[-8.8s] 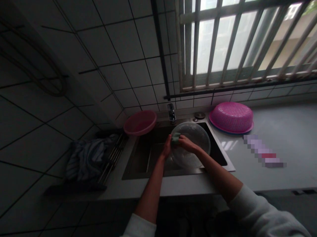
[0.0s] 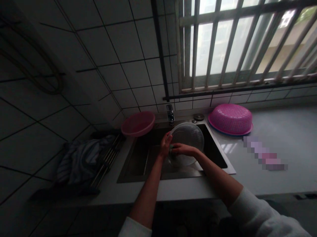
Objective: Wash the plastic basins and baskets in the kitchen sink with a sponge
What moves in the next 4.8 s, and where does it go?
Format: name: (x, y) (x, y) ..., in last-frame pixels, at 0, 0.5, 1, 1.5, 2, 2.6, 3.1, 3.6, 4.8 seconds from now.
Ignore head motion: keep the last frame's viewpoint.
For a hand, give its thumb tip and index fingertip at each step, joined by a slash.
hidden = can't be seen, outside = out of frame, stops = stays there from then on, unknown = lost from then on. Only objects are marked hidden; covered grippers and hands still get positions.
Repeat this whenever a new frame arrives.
clear plastic basin: (186, 144) (188, 145) (190, 147) (193, 147) (188, 145) (187, 144) (186, 144) (191, 146) (191, 147)
green sponge: (171, 149) (172, 146) (176, 138) (183, 134) (173, 148) (181, 132) (173, 153) (178, 135) (183, 131)
right hand: (171, 151)/(169, 149) (172, 147)/(171, 145) (175, 140)/(174, 139) (181, 133)/(181, 131) (173, 149)/(172, 148) (180, 132)/(180, 133) (175, 157)/(175, 157) (177, 137)/(176, 136) (181, 132)/(180, 132)

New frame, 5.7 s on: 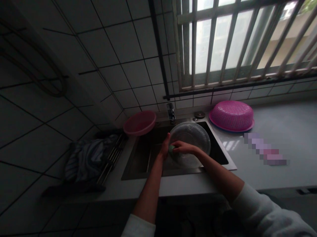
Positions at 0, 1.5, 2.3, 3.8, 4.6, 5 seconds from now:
green sponge: (171, 148) (173, 140) (186, 132) (173, 142) (178, 135) (179, 134)
left hand: (168, 133)/(177, 134) (170, 134)/(176, 137) (173, 134)/(178, 133) (172, 134)/(176, 135) (175, 137)/(174, 133) (175, 136)/(178, 134)
right hand: (173, 151)/(172, 151) (174, 141)/(173, 141) (182, 132)/(181, 130) (174, 142)/(172, 142) (178, 137)/(176, 137) (177, 136)/(176, 136)

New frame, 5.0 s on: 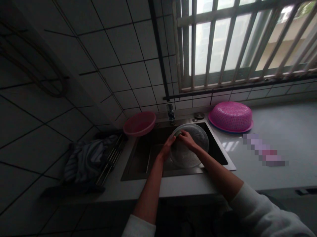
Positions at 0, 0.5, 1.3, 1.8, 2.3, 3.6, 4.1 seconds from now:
green sponge: (179, 134) (172, 145) (186, 132) (172, 146) (176, 140) (183, 131) (181, 131)
right hand: (178, 136)/(176, 136) (174, 146)/(171, 146) (183, 130)/(182, 130) (170, 150)/(171, 149) (174, 142)/(174, 142) (180, 130)/(179, 131) (178, 132)/(178, 133)

